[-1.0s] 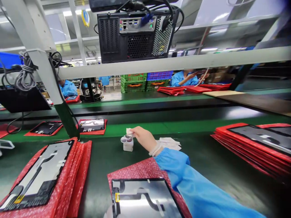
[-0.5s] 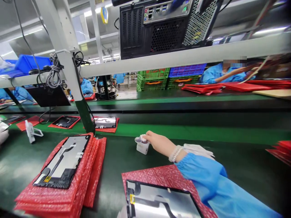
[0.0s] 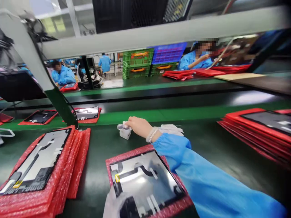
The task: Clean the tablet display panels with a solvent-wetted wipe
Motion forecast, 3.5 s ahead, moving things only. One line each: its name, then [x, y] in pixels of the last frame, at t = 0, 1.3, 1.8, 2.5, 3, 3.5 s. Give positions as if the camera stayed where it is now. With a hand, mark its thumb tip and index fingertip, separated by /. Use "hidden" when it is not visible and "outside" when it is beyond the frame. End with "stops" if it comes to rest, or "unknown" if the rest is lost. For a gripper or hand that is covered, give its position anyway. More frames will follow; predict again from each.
crumpled white wipe: [126, 125] [125, 168] [132, 192] [220, 171] [162, 166] [127, 163]
tablet display panel: [145, 184] [144, 189] [148, 189] [150, 174] [148, 180] [146, 184]
left hand: [127, 191]/[128, 187] [128, 197]/[124, 177] [128, 194]/[130, 182] [127, 195]/[122, 175] unknown
right hand: [129, 127]/[128, 129] [132, 172]/[130, 175] [140, 192]/[137, 194] [233, 173]/[223, 165] [162, 167]/[158, 167] [131, 168]/[130, 171]

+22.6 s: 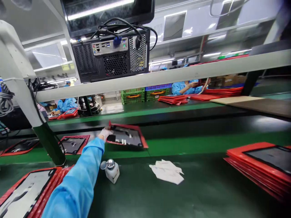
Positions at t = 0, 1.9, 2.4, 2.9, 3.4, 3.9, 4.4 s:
crumpled white wipe: hidden hidden outside outside outside outside [110, 211]
tablet display panel: [25, 195] outside outside outside outside outside outside
red bubble-wrap sleeve: [26, 197] outside outside outside stops

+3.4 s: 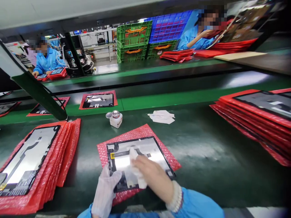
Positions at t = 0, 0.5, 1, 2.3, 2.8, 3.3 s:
crumpled white wipe: [136, 165] [142, 178] [120, 143] [127, 155] [152, 150] [172, 148]
tablet display panel: [139, 162] [138, 163] [136, 163] [132, 177] [132, 175] [132, 173]
right hand: [136, 165]/[130, 165] [151, 176]/[144, 177] [127, 148]/[122, 148] [132, 153]/[131, 153] [154, 163]/[148, 159] [179, 148]/[173, 149]

